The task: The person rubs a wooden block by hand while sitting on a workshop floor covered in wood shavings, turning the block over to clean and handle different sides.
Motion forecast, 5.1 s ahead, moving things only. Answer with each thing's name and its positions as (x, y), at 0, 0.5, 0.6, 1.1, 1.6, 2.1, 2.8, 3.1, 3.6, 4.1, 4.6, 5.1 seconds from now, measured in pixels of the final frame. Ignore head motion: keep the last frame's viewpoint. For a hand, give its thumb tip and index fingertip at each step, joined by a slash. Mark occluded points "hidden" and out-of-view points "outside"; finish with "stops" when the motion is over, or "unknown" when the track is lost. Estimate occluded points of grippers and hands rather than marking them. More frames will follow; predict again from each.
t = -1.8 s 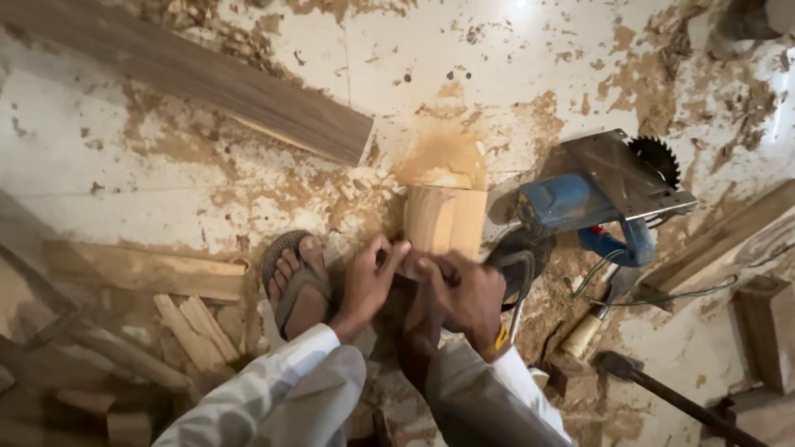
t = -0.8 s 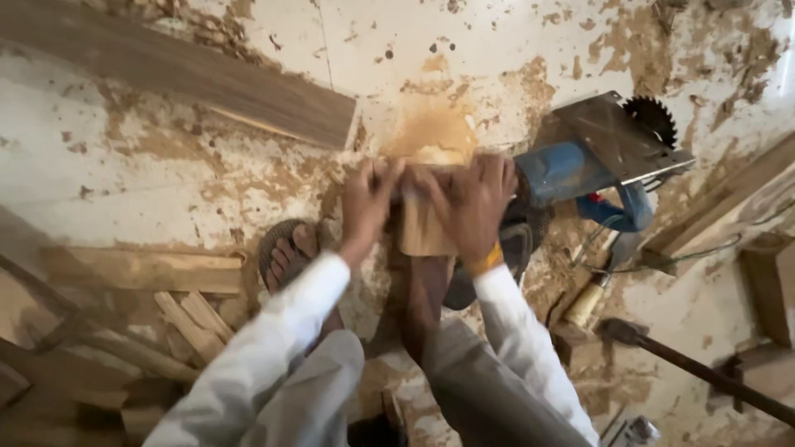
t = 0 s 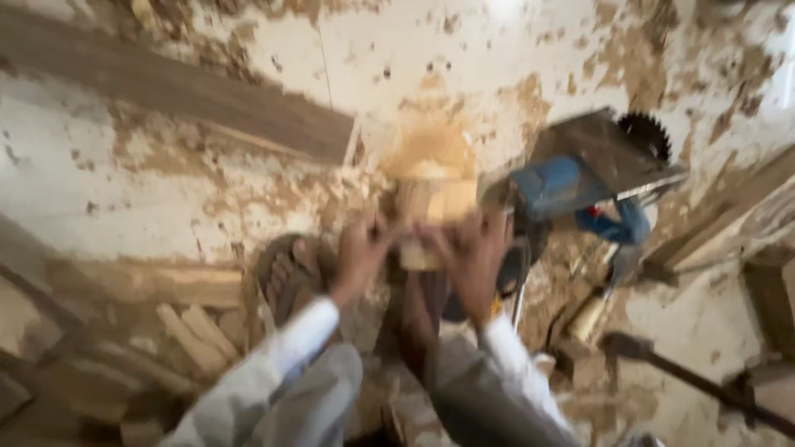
small reddish-brown sandpaper piece: (420, 238) (420, 192) (423, 185) (425, 222) (425, 256) (427, 264) (425, 195) (425, 233) (419, 185) (414, 183) (418, 186) (418, 215)
left hand: (407, 221)/(383, 235) (410, 189)/(388, 208) (412, 181)/(389, 199) (416, 211)/(391, 228) (416, 238)/(394, 254) (415, 233)/(391, 247) (416, 185)/(392, 197) (407, 217)/(385, 235) (404, 184)/(389, 202) (404, 186)/(397, 197) (401, 186)/(396, 188) (402, 195)/(392, 212)
right hand: (422, 225)/(453, 225) (431, 205)/(460, 207) (431, 201)/(453, 205) (429, 219)/(445, 215) (429, 238)/(457, 246) (430, 244)/(451, 244) (432, 205)/(461, 216) (428, 231)/(453, 230) (428, 198)/(457, 207) (427, 199)/(449, 199) (426, 197)/(455, 205) (418, 208)/(441, 202)

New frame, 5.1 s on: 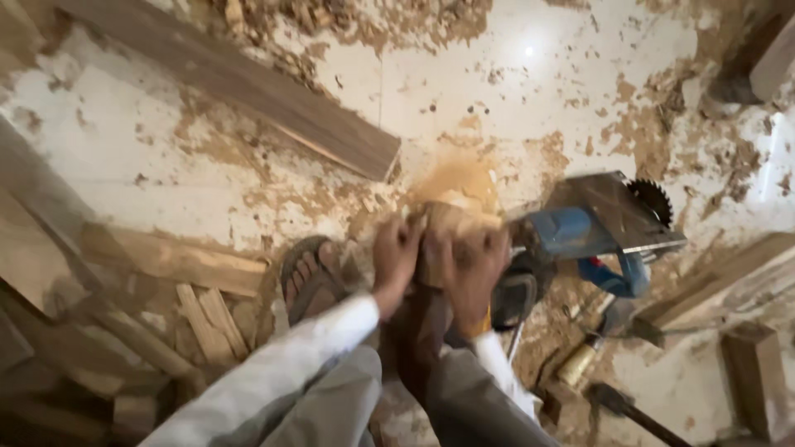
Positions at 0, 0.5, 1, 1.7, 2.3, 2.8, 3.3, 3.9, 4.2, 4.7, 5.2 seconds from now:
small reddish-brown sandpaper piece: (436, 241) (435, 261) (435, 255) (431, 267) (432, 272) (441, 247) (447, 212) (439, 243) (437, 211) (434, 201) (437, 217)
left hand: (422, 221)/(408, 235) (424, 226)/(405, 240) (420, 227)/(402, 243) (418, 235)/(401, 230) (422, 239)/(407, 245) (431, 225)/(413, 236) (432, 202)/(412, 216) (432, 222)/(408, 234) (425, 198)/(410, 214) (423, 190)/(411, 202) (423, 201)/(408, 219)
right hand: (442, 233)/(463, 231) (444, 239)/(464, 257) (445, 243)/(468, 237) (442, 245)/(457, 246) (444, 256)/(466, 256) (454, 242)/(475, 240) (455, 223)/(472, 236) (450, 241)/(457, 233) (448, 225)/(465, 231) (440, 212)/(465, 227) (445, 225)/(464, 231)

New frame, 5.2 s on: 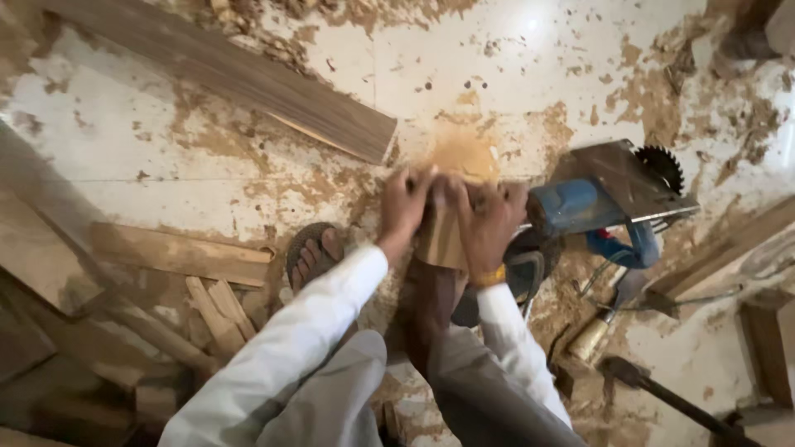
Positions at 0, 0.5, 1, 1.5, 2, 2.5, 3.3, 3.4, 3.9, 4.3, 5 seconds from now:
small reddish-brown sandpaper piece: (446, 191) (448, 222) (445, 238) (445, 182) (503, 280) (518, 318) (522, 284) (511, 277) hidden hidden hidden
left hand: (432, 176)/(418, 196) (434, 193)/(426, 194) (436, 188)/(424, 179) (439, 175)/(430, 188) (457, 261)/(444, 209) (489, 259)/(483, 189) (508, 182)/(512, 138) (500, 190)/(503, 146) (426, 339)/(450, 267) (449, 324)/(464, 219) (449, 299)/(464, 225)
right hand: (454, 199)/(474, 204) (452, 210)/(472, 213) (449, 210)/(467, 210) (461, 179)/(476, 193) (532, 284)/(522, 281) (550, 298)/(533, 295) (511, 296)/(526, 269) (499, 292)/(513, 266) (426, 296)/(443, 253) (426, 273)/(441, 229) (422, 292)/(429, 256)

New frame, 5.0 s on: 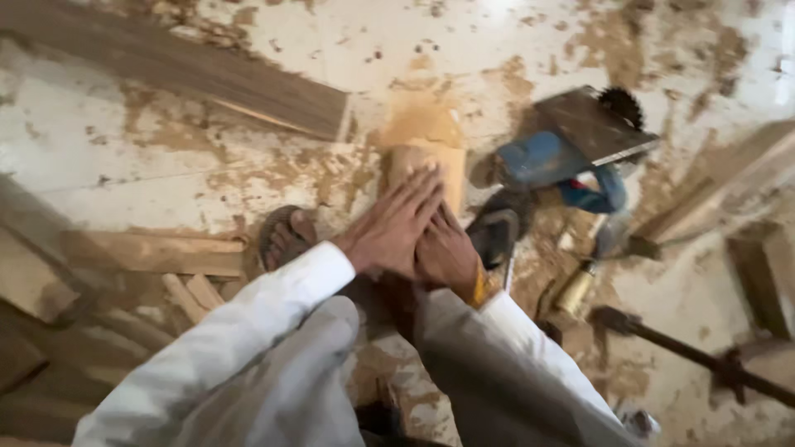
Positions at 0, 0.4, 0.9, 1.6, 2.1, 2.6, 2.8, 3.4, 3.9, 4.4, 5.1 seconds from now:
left hand: (427, 272)/(429, 196) (429, 263)/(447, 188) (430, 234)/(447, 181) (466, 257)/(497, 211) (452, 261)/(472, 208) (447, 272)/(462, 200) (444, 229)/(453, 144) (458, 281)/(462, 192) (439, 296)/(458, 198) (448, 296)/(459, 203) (433, 258)/(463, 167)
right hand: (402, 271)/(404, 235) (407, 239)/(411, 187) (422, 204)/(419, 157) (415, 221)/(407, 180) (410, 212)/(402, 169) (416, 240)/(414, 196) (417, 211)/(414, 185) (417, 237)/(413, 194) (415, 235)/(415, 184) (416, 242)/(412, 197) (423, 220)/(422, 176)

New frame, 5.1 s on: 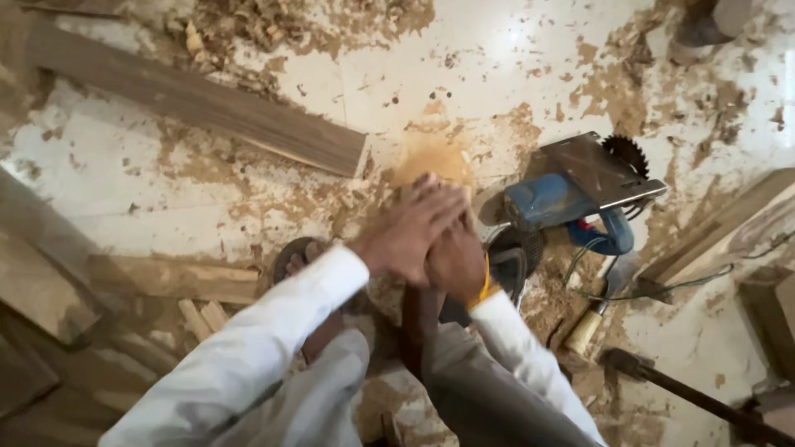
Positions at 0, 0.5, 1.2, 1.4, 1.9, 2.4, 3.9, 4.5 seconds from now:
left hand: (432, 289)/(462, 203) (441, 300)/(471, 222) (438, 297)/(477, 226) (449, 267)/(480, 188) (457, 274)/(481, 192) (452, 255)/(476, 167) (422, 268)/(434, 248) (429, 309)/(450, 259)
right hand: (424, 252)/(423, 210) (432, 263)/(434, 219) (429, 268)/(441, 221) (432, 240)/(441, 196) (436, 250)/(445, 202) (454, 200)/(455, 179) (452, 311)/(461, 269) (434, 293)/(446, 253)

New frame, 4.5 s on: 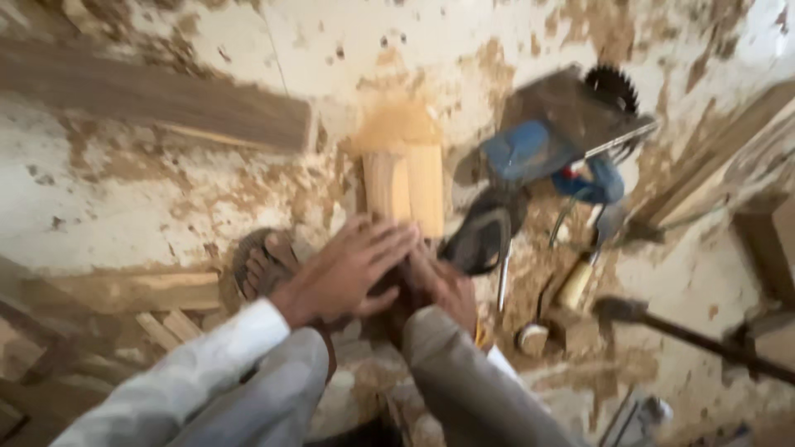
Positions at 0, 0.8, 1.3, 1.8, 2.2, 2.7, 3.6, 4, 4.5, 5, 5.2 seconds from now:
left hand: (396, 287)/(412, 230) (231, 136)/(236, 105) (162, 160)/(158, 99) (117, 201)/(128, 117) (137, 191)/(147, 113) (148, 198)/(147, 110) (141, 198)/(144, 117) (151, 205)/(161, 125) (170, 211)/(155, 124) (176, 213)/(155, 124) (178, 214)/(164, 128)
right hand: (397, 271)/(405, 225) (391, 240)/(382, 206) (383, 288)/(380, 248) (424, 233)/(417, 206) (418, 244)/(403, 215) (406, 212)/(392, 180) (408, 209)/(391, 174) (412, 219)/(395, 190) (416, 204)/(400, 171) (417, 206)/(408, 173) (411, 252)/(415, 213)

